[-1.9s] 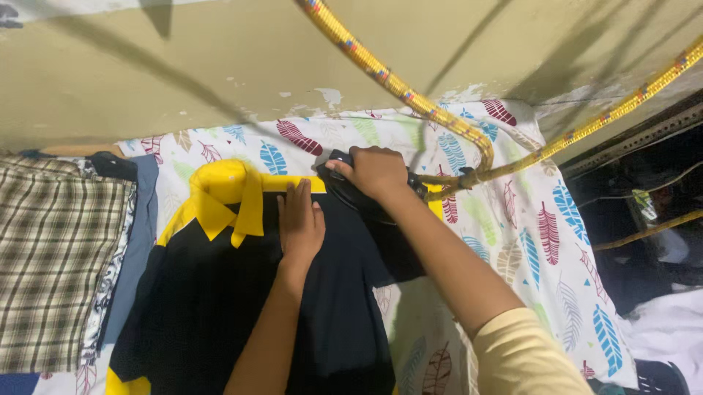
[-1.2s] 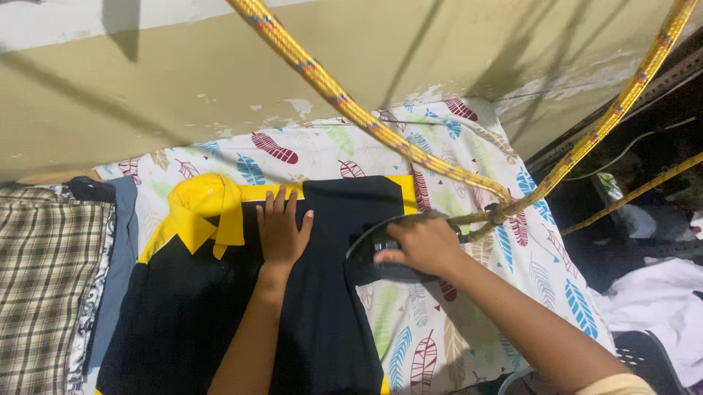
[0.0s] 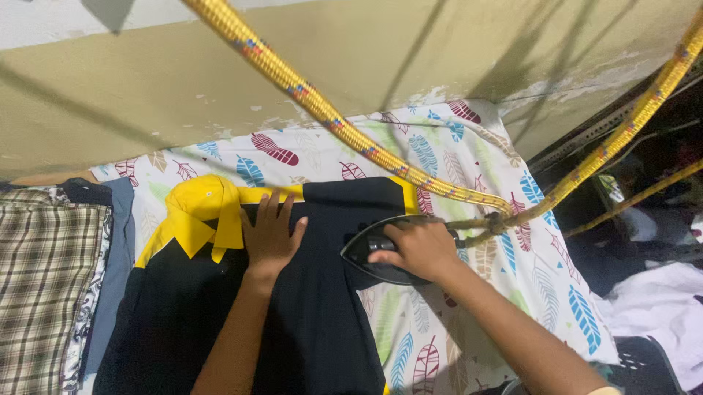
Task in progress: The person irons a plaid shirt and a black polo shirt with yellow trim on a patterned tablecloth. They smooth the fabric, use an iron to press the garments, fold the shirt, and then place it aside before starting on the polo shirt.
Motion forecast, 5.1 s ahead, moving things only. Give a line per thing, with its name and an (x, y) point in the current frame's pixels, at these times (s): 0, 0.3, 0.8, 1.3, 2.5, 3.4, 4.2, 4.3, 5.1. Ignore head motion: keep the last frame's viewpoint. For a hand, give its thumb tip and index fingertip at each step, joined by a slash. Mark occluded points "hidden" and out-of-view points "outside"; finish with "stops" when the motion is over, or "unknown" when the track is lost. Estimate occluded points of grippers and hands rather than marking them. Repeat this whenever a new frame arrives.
black steam iron: (395, 252) (353, 213) (349, 212) (398, 259) (360, 247) (281, 218) (286, 237) (290, 238) (284, 225)
black polo shirt with yellow trim: (236, 305) (236, 305) (236, 305) (236, 305) (236, 305) (241, 313) (253, 308) stops
left hand: (303, 222)/(288, 199) (290, 219)/(280, 196) (282, 218)/(272, 195) (284, 218)/(273, 195) (278, 226)/(273, 203) (225, 209)/(215, 215) (220, 186)/(230, 197) (221, 184)/(232, 196) (226, 198)/(216, 173)
right hand: (369, 260)/(388, 234) (321, 206)/(348, 192) (301, 204)/(330, 190) (372, 267)/(388, 238) (332, 242)/(356, 220) (243, 220)/(270, 198) (255, 246)/(279, 220) (256, 241)/(281, 214) (242, 223)/(267, 201)

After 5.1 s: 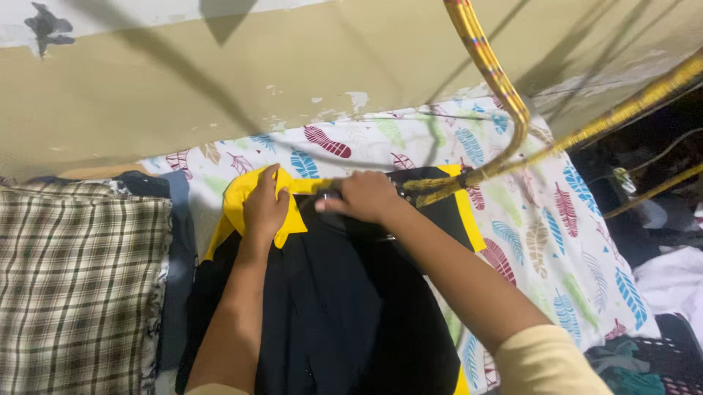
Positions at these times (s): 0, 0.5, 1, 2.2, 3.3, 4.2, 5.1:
black steam iron: (354, 213) (385, 253) (403, 227) (374, 232) (447, 212) (367, 198) (462, 190)
left hand: (285, 189)/(275, 165) (323, 250)/(313, 219) (308, 274)/(292, 241) (328, 297)/(311, 263) (325, 293)/(309, 261) (326, 292)/(311, 262) (474, 264)/(469, 235)
right hand: (318, 210)/(332, 190) (362, 279)/(378, 249) (377, 221)/(394, 200) (336, 217)/(367, 210) (429, 191)/(450, 188) (333, 193)/(349, 176) (456, 173)/(464, 165)

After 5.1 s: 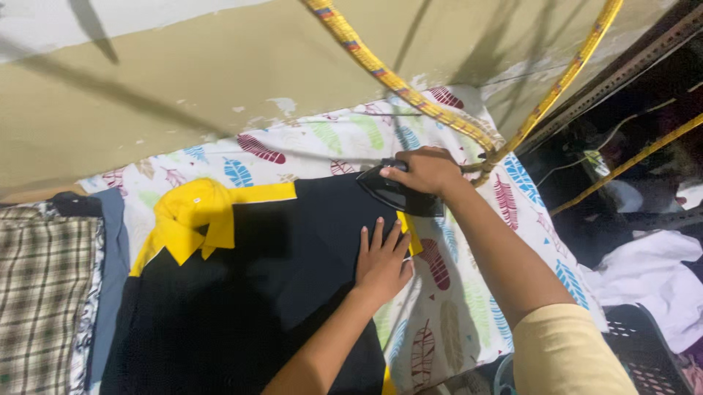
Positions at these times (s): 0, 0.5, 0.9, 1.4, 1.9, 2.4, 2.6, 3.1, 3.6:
black steam iron: (406, 189) (405, 189) (403, 156) (399, 138) stops
black polo shirt with yellow trim: (250, 296) (250, 296) (250, 296) (250, 296) (241, 311) (254, 307) (260, 309) (339, 315) (412, 281)
left hand: (410, 264)/(406, 235) (408, 275)/(410, 253) (385, 274)/(379, 247) (375, 263)/(376, 242) (376, 307)/(380, 276) (259, 350)/(216, 327) (252, 349)/(231, 325) (351, 338)/(345, 304) (454, 310)/(440, 276)
right hand: (384, 173)/(398, 163) (380, 178)/(393, 163) (375, 134)/(399, 127) (387, 132)/(392, 110) (404, 263)/(399, 251) (364, 253)/(389, 221) (388, 244)/(395, 217) (519, 220)/(533, 194) (554, 210)/(562, 186)

